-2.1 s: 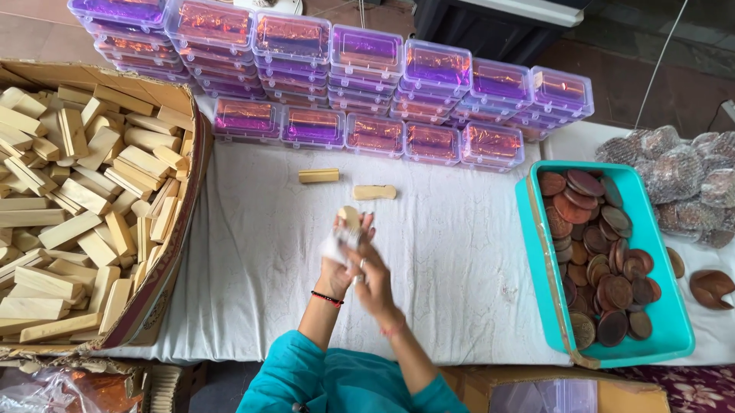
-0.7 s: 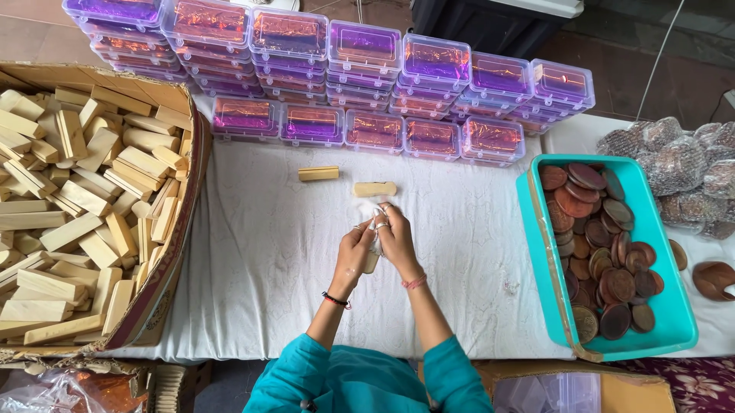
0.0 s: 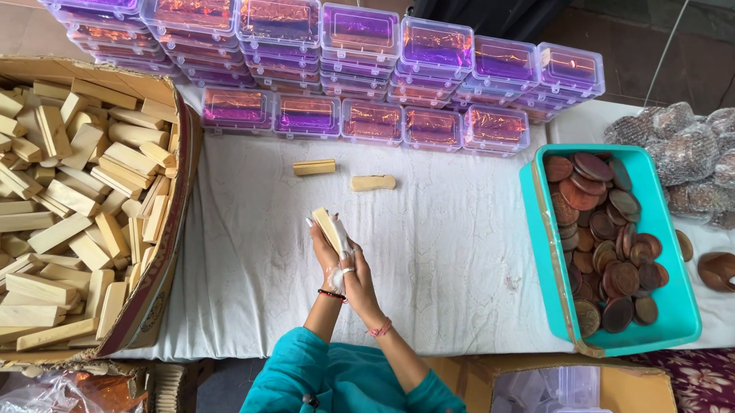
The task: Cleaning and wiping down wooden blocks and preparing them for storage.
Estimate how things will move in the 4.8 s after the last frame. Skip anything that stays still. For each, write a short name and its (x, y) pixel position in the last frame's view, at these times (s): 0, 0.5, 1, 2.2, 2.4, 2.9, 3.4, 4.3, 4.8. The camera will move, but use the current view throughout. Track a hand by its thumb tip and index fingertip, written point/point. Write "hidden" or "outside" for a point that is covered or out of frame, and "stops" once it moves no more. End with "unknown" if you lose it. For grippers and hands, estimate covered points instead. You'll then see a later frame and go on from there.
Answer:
pale wooden block: (328, 231) (349, 226) (378, 176) stops
white wiping cloth: (343, 250) (369, 258) (398, 277) (381, 270) (345, 287) (336, 321) (435, 318) (543, 358) (534, 353)
left hand: (318, 221)/(335, 220) (359, 226)/(340, 213) (378, 186)/(380, 167) (377, 291)/(374, 250) (341, 311)/(345, 283) (329, 337)/(330, 313) (387, 326)/(384, 301) (453, 325)/(457, 310) (436, 319)/(436, 304)
right hand: (346, 256)/(345, 237) (373, 262)/(370, 255) (402, 270)/(394, 271) (386, 274)/(378, 271) (353, 295)/(342, 285) (350, 312)/(340, 308) (448, 308)/(437, 307) (533, 359)/(544, 359) (518, 352)/(534, 363)

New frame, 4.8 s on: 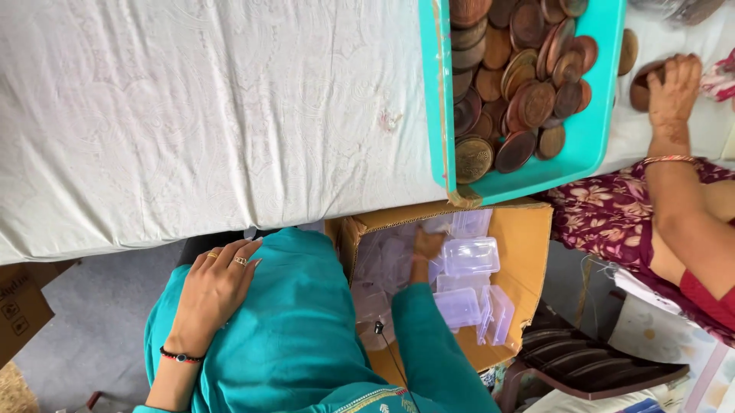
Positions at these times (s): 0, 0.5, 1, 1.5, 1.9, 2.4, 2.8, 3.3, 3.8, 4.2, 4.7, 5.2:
white wiping cloth: (435, 224) (520, 282) (115, 145) (13, 175) (36, 138) outside outside outside (40, 257) (12, 162) outside (29, 149)
clear hinged plastic box: hidden (468, 271) (122, 233) (110, 184) (127, 173) (111, 168) (92, 166) (77, 171) (54, 179) (100, 173) (109, 177) (74, 208)
left hand: (256, 263)/(256, 240) (233, 261)/(241, 248) (22, 222)/(143, 182) outside/(106, 137) (40, 148)/(124, 129) (16, 142)/(101, 119) outside/(83, 112) outside/(66, 102) outside/(48, 107) (18, 152)/(104, 127) (23, 154)/(108, 124) (38, 153)/(119, 140)
right hand: (418, 225)/(434, 233) (508, 300)/(529, 274) (150, 198)/(128, 162) (51, 189)/(30, 169) (26, 202)/(45, 120) outside outside outside (74, 276)/(36, 257) (2, 240)/(20, 130) outside (3, 149)/outside

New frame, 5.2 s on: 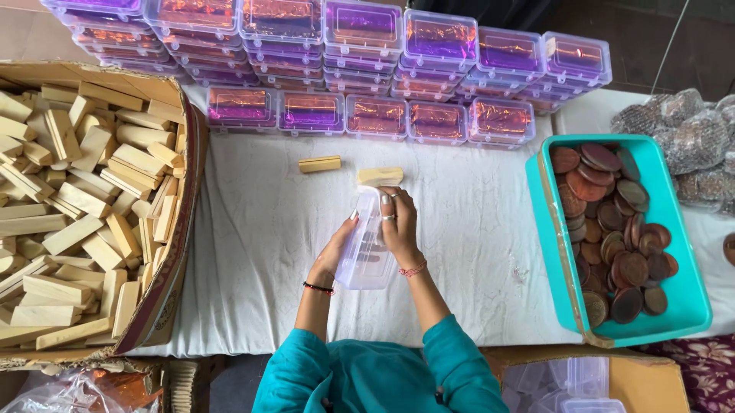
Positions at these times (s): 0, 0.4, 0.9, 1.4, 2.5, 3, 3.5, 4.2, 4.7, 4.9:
white wiping cloth: (386, 202) (380, 222) (378, 237) (412, 246) (401, 197) (389, 191) (355, 207) (395, 185) (386, 204) (361, 220)
clear hinged plastic box: (366, 241) (367, 233) (350, 216) (378, 243) (393, 235) (388, 239) (371, 223) (378, 231) (371, 222) (378, 224)
left hand: (354, 216)/(375, 219) (348, 213)/(362, 213) (342, 212)/(304, 205) (351, 225)/(341, 209) (365, 216)/(378, 215) (364, 218)/(377, 213) (329, 211)/(344, 208) (343, 212)/(361, 211) (329, 209)/(348, 204) (334, 211)/(349, 204)
right hand: (386, 198)/(377, 185) (387, 231)/(391, 213) (373, 250)/(379, 228) (410, 252)/(410, 243) (376, 239)/(389, 201) (390, 221)/(388, 193) (358, 238)/(351, 215) (382, 217)/(391, 189) (385, 224)/(377, 213) (367, 240)/(360, 228)

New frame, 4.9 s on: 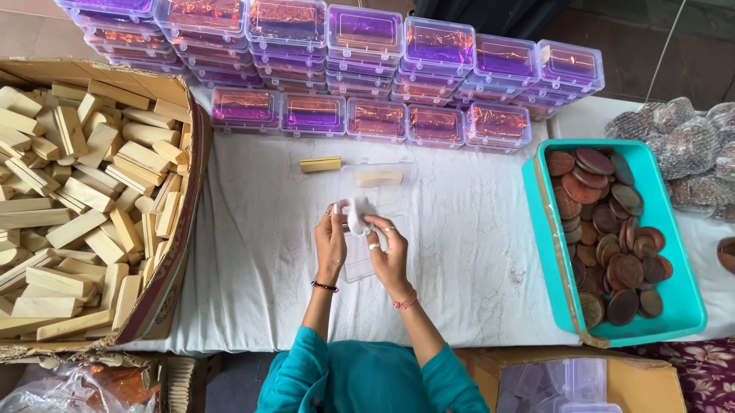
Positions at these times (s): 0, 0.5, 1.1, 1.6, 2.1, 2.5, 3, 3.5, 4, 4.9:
white wiping cloth: (359, 216) (354, 236) (365, 246) (340, 238) (345, 240) (381, 225) (381, 232) (368, 233) (441, 210) (371, 219)
clear hinged plastic box: (377, 220) (371, 211) (360, 206) (347, 201) (362, 207) (355, 208) (363, 209) (376, 198) (387, 213) (375, 208)
left hand: (334, 208)/(348, 202) (326, 205)/(347, 202) (319, 207)/(336, 199) (300, 205)/(321, 195) (313, 205)/(336, 197) (314, 201)/(338, 199) (321, 204)/(339, 196) (322, 217)/(349, 204) (353, 216)/(368, 209) (337, 209)/(364, 208)
right hand: (366, 235)/(359, 223) (355, 245)/(352, 230) (357, 258)/(355, 256) (352, 254)/(344, 242) (347, 243)/(341, 234) (387, 244)/(379, 236) (383, 241)/(378, 229) (372, 237)/(370, 226) (446, 205)/(436, 210) (364, 239)/(376, 219)

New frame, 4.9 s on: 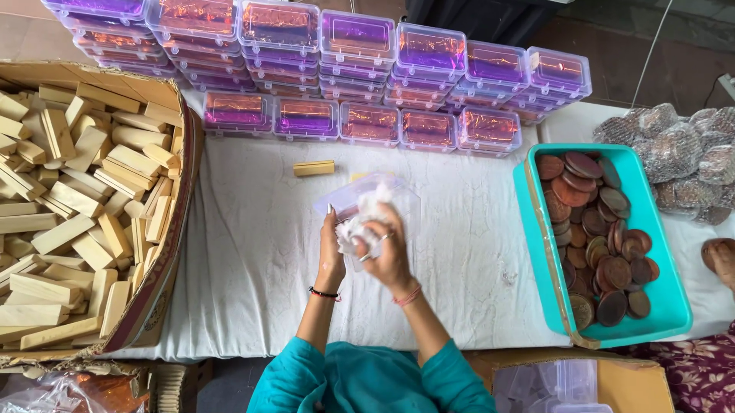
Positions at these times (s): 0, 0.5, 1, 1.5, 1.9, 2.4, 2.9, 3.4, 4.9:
white wiping cloth: (364, 223) (359, 223) (365, 214) (414, 222) (390, 203) (368, 227) (373, 229) (366, 220) (369, 211)
clear hinged plastic box: (367, 212) (367, 210) (354, 206) (375, 220) (366, 217) (348, 213) (349, 229) (384, 230) (376, 208)
left hand: (330, 213)/(357, 213) (335, 213)/(362, 217) (336, 210)/(366, 216) (326, 213)/(360, 205) (327, 209)/(358, 198) (328, 208)/(359, 203) (331, 213)/(355, 208) (346, 217)/(365, 217) (345, 216)/(362, 215)
right hand: (357, 243)/(370, 223) (345, 254)/(348, 229) (372, 247)/(366, 223) (423, 216)/(424, 201) (383, 235)/(384, 206) (371, 256)/(360, 225) (385, 231)/(385, 209) (365, 238)/(365, 203) (371, 244)/(368, 217)

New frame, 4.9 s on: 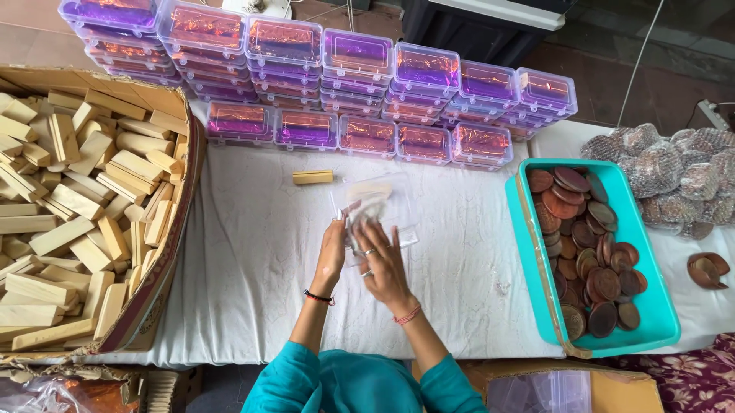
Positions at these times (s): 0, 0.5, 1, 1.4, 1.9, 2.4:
white wiping cloth: (367, 216) (375, 195) (400, 208) (399, 209) (369, 275) (360, 261)
clear hinged plastic box: (374, 215) (374, 230) (359, 227) (364, 225) (270, 232) (317, 238)
left hand: (344, 222)/(361, 221) (333, 218)/(356, 218) (322, 213)/(352, 214) (346, 218)/(357, 215) (307, 220)/(293, 224) (350, 258)/(324, 237)
right hand: (369, 248)/(367, 222) (371, 226)/(366, 211) (388, 238)/(384, 208) (395, 223)/(396, 200) (369, 259)/(364, 266) (354, 269)/(351, 258)

